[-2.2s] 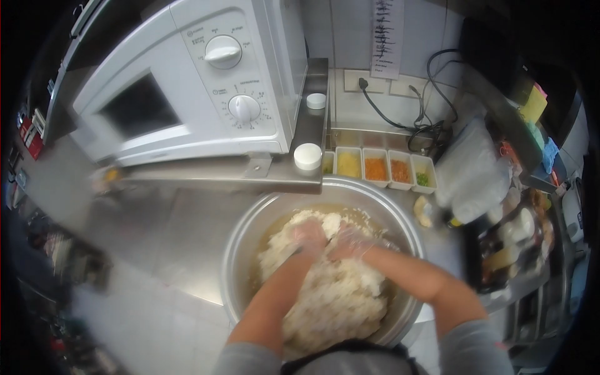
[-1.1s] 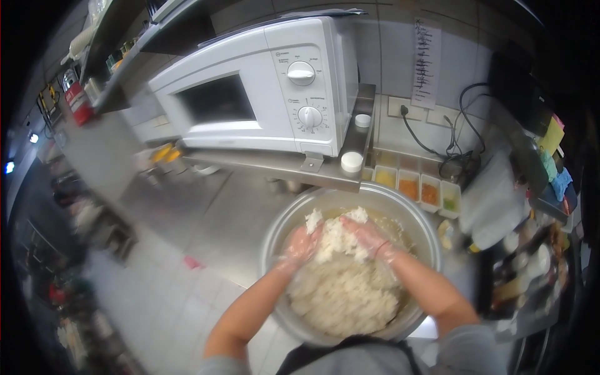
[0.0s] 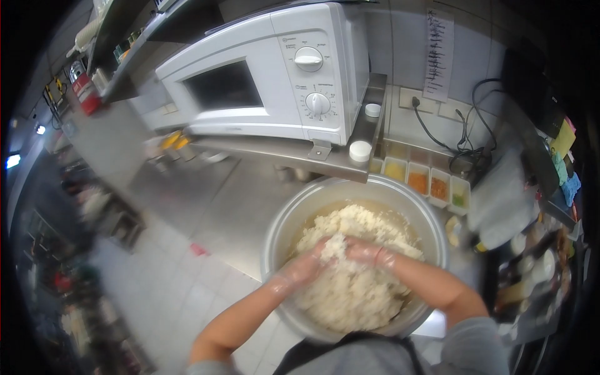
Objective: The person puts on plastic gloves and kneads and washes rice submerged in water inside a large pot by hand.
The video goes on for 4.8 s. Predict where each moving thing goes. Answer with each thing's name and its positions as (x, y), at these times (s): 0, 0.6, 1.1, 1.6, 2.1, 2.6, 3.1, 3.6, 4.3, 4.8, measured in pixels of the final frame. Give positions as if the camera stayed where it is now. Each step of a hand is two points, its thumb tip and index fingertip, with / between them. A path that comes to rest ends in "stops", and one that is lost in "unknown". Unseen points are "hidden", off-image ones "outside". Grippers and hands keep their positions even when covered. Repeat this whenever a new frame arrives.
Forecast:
mass of white rice: (353, 277) (351, 277) (353, 274) (351, 278) (352, 275) (354, 276) (353, 277) (354, 274) (350, 278) (335, 277)
left hand: (334, 260)/(331, 235) (325, 245)/(324, 243) (334, 271)/(325, 240) (349, 279)/(339, 227) (351, 260)/(344, 235) (343, 220)/(333, 216) (346, 218)/(338, 223) (336, 246)/(328, 225) (333, 228)/(324, 206) (329, 229)/(321, 209)
right hand: (332, 259)/(324, 245) (332, 240)/(329, 228) (333, 242)/(345, 234) (332, 255)/(331, 257) (339, 237)/(328, 241) (337, 243)/(330, 244) (335, 243)/(333, 238) (355, 218)/(360, 218) (333, 269)/(346, 272) (337, 304)/(314, 282)

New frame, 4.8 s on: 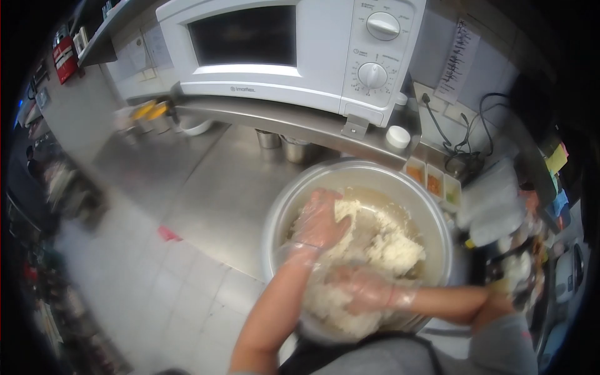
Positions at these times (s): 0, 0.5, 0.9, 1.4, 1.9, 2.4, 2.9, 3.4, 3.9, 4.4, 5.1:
mass of white rice: (351, 272) (356, 274) (354, 277) (360, 281) (360, 272) (351, 270) stops
left hand: (346, 219)/(336, 196) (346, 219)/(339, 199) (388, 247)/(379, 200) (361, 202)/(354, 210) (363, 224)/(352, 192) (369, 247)/(356, 213) (358, 283)/(362, 241) (365, 270)/(364, 245) (370, 252)/(364, 239) (382, 239)/(377, 228) (371, 238)/(365, 223)
right hand: (350, 301)/(325, 278) (346, 238)/(352, 227) (373, 204)/(361, 204) (355, 244)/(346, 237) (383, 261)/(393, 243) (361, 285)/(370, 253) (361, 278)/(363, 238) (362, 270)/(363, 242) (375, 253)/(385, 239) (378, 246)/(377, 223) (372, 220)/(375, 213)

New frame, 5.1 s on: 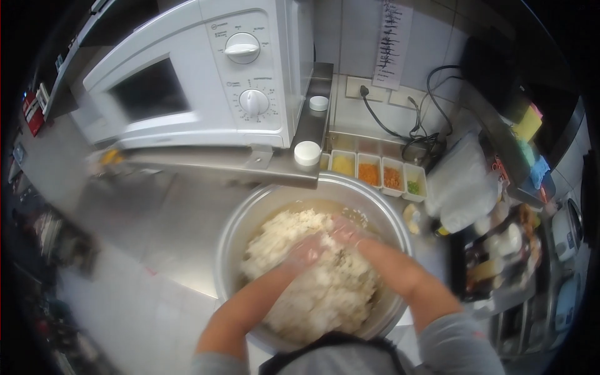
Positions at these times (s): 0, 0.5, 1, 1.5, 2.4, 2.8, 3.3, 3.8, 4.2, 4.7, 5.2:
mass of white rice: (313, 277) (313, 282) (306, 283) (304, 285) (305, 287) (302, 284) (300, 287) (299, 290) (297, 288) (295, 292) (287, 302)
left hand: (326, 248)/(319, 233) (314, 242)/(300, 231) (289, 272)/(288, 241) (286, 244)/(283, 240) (286, 232)/(289, 236) (298, 254)/(293, 232) (314, 285)/(309, 235) (300, 256)/(303, 238) (279, 247)/(281, 233) (279, 248)/(274, 222) (270, 245)/(268, 229)
right hand: (327, 228)/(331, 220) (320, 242)/(323, 220) (299, 268)/(305, 244) (299, 247)/(297, 239) (308, 248)/(304, 238) (310, 277)/(320, 261) (303, 266)/(297, 252) (310, 246)/(300, 240) (305, 235)/(301, 219) (287, 275)/(287, 251) (294, 310)/(270, 283)

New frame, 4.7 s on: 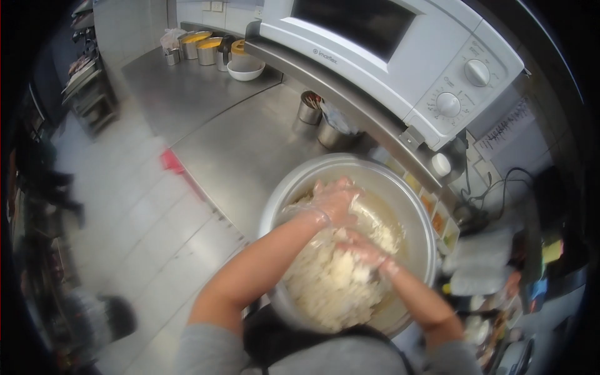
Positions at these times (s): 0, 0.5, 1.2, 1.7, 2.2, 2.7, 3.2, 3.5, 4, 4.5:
mass of white rice: (336, 267) (329, 273) (337, 269) (336, 263) (334, 266) (335, 268) (341, 258) (342, 262) (341, 255) (334, 241)
left hand: (353, 221)/(361, 196) (351, 213)/(356, 198) (347, 201)/(349, 190) (354, 242)/(337, 231) (365, 217)/(349, 222) (371, 229)/(359, 219) (336, 197)/(337, 183) (330, 188)/(332, 175) (334, 186)/(334, 184) (351, 228)/(360, 193)
right hand: (339, 248)/(342, 226) (325, 283)/(319, 246) (361, 242)/(368, 234) (341, 293)/(355, 246) (361, 241)/(369, 229) (367, 247)/(375, 226) (372, 282)/(375, 285) (362, 293)/(366, 291) (354, 273)/(353, 271) (391, 233)/(359, 227)

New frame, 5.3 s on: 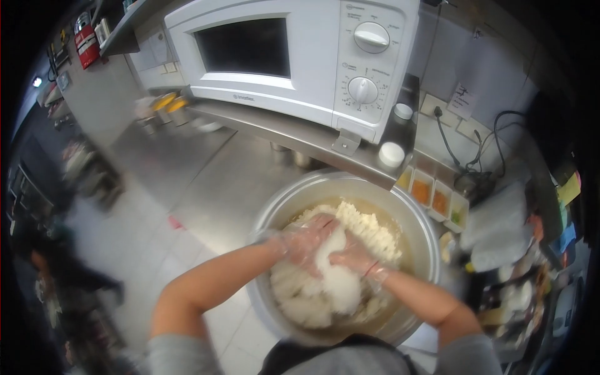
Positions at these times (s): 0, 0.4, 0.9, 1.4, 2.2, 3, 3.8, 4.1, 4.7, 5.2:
mass of white rice: (330, 270) (331, 271) (335, 270) (334, 270) (338, 266) (341, 272) (342, 270) (345, 269) (350, 274) (337, 266)
left hand: (316, 274)/(335, 221) (336, 256)/(346, 225) (362, 229)/(359, 218) (352, 237)/(349, 230) (342, 244)/(336, 229) (347, 247)/(332, 216) (338, 249)/(349, 212) (341, 240)/(355, 213) (354, 228)/(347, 203) (366, 232)/(359, 209)
right hand: (333, 257)/(336, 233) (348, 249)/(348, 242) (362, 233)/(368, 215) (355, 249)/(357, 211) (351, 235)/(359, 225) (373, 222)/(381, 215) (356, 234)/(359, 224) (358, 221)/(350, 221) (374, 227)/(380, 201) (377, 273)/(377, 263)

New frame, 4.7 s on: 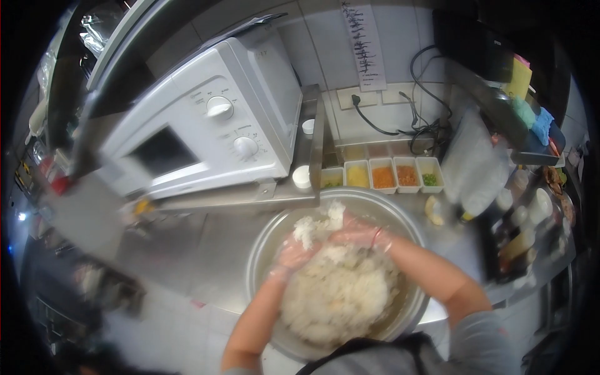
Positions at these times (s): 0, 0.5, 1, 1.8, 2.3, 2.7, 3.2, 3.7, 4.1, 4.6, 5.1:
mass of white rice: (336, 286) (337, 281) (335, 284) (334, 285) (337, 271) (318, 254) (284, 261) (301, 256) (329, 284) (319, 290) (324, 289)
left hand: (322, 246)/(309, 228) (339, 242)/(328, 225) (342, 253)/(324, 226) (318, 271)/(303, 239) (314, 259)/(301, 234) (288, 256)/(287, 241) (307, 275)/(311, 253) (319, 272)/(312, 240) (335, 272)/(328, 240) (302, 248)/(307, 252) (296, 248)/(291, 242)
right hand: (331, 239)/(331, 213) (382, 268)/(378, 259) (334, 253)/(329, 236) (355, 268)/(357, 244) (341, 302)/(349, 264) (337, 295)/(344, 252) (315, 296)/(314, 258) (315, 295)/(315, 262) (327, 271)/(332, 250) (309, 274)/(310, 260) (317, 275)/(309, 245)

